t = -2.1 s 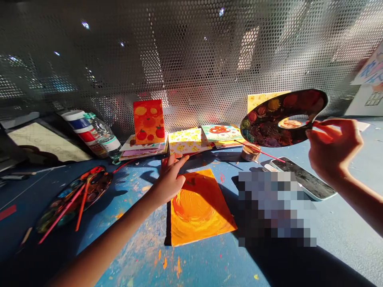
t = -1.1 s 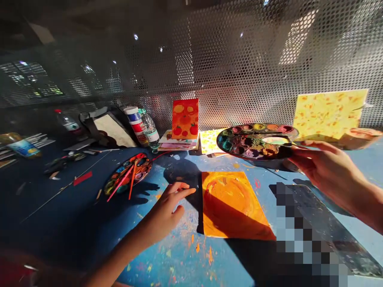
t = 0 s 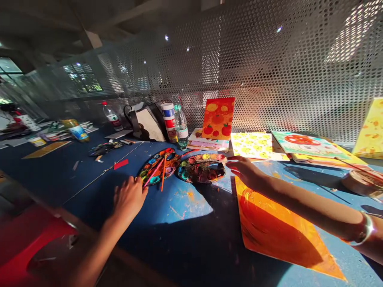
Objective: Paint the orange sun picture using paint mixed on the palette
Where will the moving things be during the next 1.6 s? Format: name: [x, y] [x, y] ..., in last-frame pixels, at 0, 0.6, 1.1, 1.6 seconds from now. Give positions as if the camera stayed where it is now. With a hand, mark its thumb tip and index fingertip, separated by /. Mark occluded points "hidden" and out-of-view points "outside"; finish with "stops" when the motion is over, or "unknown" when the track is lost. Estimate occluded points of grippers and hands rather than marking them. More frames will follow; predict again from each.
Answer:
pair of pink and orange paintbrushes: [159, 172] [161, 171] [162, 166] [156, 159]
left hand: [145, 186]/[141, 185] [157, 183]/[153, 189] [162, 182]/[162, 183] [148, 173]/[151, 175]
right hand: [228, 166]/[227, 163] [179, 210]/[173, 206] [169, 177]/[173, 179] [173, 155]/[175, 153]

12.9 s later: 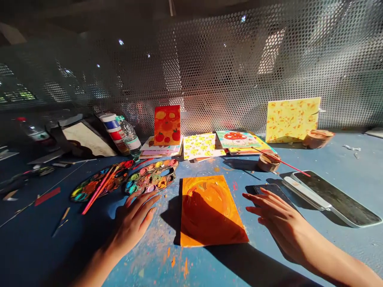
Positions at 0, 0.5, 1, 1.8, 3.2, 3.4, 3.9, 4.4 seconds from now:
thin red paintbrush: [281, 161] [281, 161] [281, 161] [276, 155] [286, 178] [284, 176] [279, 177] [276, 181]
left hand: [149, 208]/[159, 198] [145, 206]/[153, 197] [146, 206]/[153, 198] [143, 203]/[153, 198] [135, 207]/[152, 201] [140, 206]/[153, 202] [146, 205]/[159, 204] [146, 209]/[159, 204]
right hand: [261, 215]/[244, 212] [261, 199]/[244, 187] [282, 177]/[272, 172] [292, 161]/[284, 160] [280, 179]/[277, 180] [282, 177]/[279, 179] [283, 176]/[285, 179] [281, 181]/[282, 185]

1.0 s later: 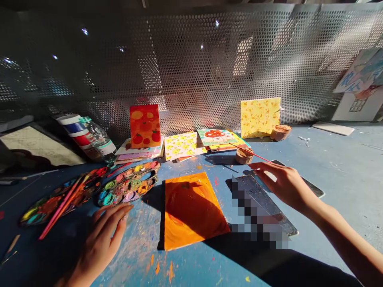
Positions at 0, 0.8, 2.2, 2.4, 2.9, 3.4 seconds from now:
thin red paintbrush: [254, 155] [250, 150] [256, 170] [254, 168] [251, 169] [248, 173]
left hand: [124, 217]/[132, 207] [120, 215]/[133, 207] [111, 220]/[132, 210] [116, 218]/[132, 211] [124, 216]/[139, 212] [125, 220]/[140, 213]
right hand: [255, 169]/[247, 165] [263, 154]/[257, 154] [252, 171]/[250, 172] [253, 170]/[251, 171] [254, 169]/[256, 171] [253, 173]/[254, 177]

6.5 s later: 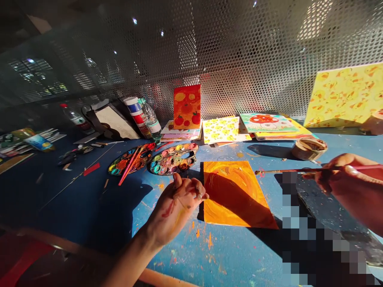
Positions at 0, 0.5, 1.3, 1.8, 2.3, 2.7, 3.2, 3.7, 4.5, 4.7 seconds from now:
thin red paintbrush: [320, 170] [348, 160] [322, 151] [231, 143] [175, 145] [171, 147] [170, 148] [165, 147] [170, 147] [170, 148]
left hand: [189, 173]/[185, 195] [190, 164]/[186, 171] [197, 184]/[191, 186] [196, 185]/[193, 194] [201, 191]/[201, 195] [204, 197]/[196, 200] [199, 184]/[192, 192] [197, 182]/[191, 190] stops
right hand: [337, 171]/[334, 172] [378, 156]/[367, 164] [328, 152]/[329, 155] [232, 141]/[232, 146] [172, 142]/[177, 147] [167, 147]/[172, 151] [164, 150]/[171, 154] [157, 148]/[167, 153] [161, 148]/[172, 154] [163, 148]/[171, 153]

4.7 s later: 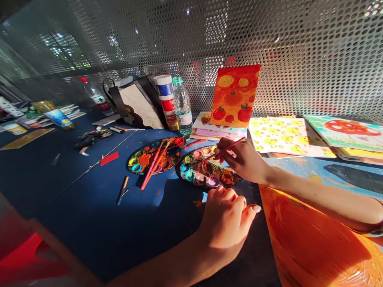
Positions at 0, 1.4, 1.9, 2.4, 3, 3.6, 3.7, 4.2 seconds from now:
right hand: [214, 151]/[221, 158] [211, 152]/[216, 160] [209, 157]/[216, 165] [206, 154]/[218, 161] [210, 149]/[220, 157] [215, 153]/[224, 161] stops

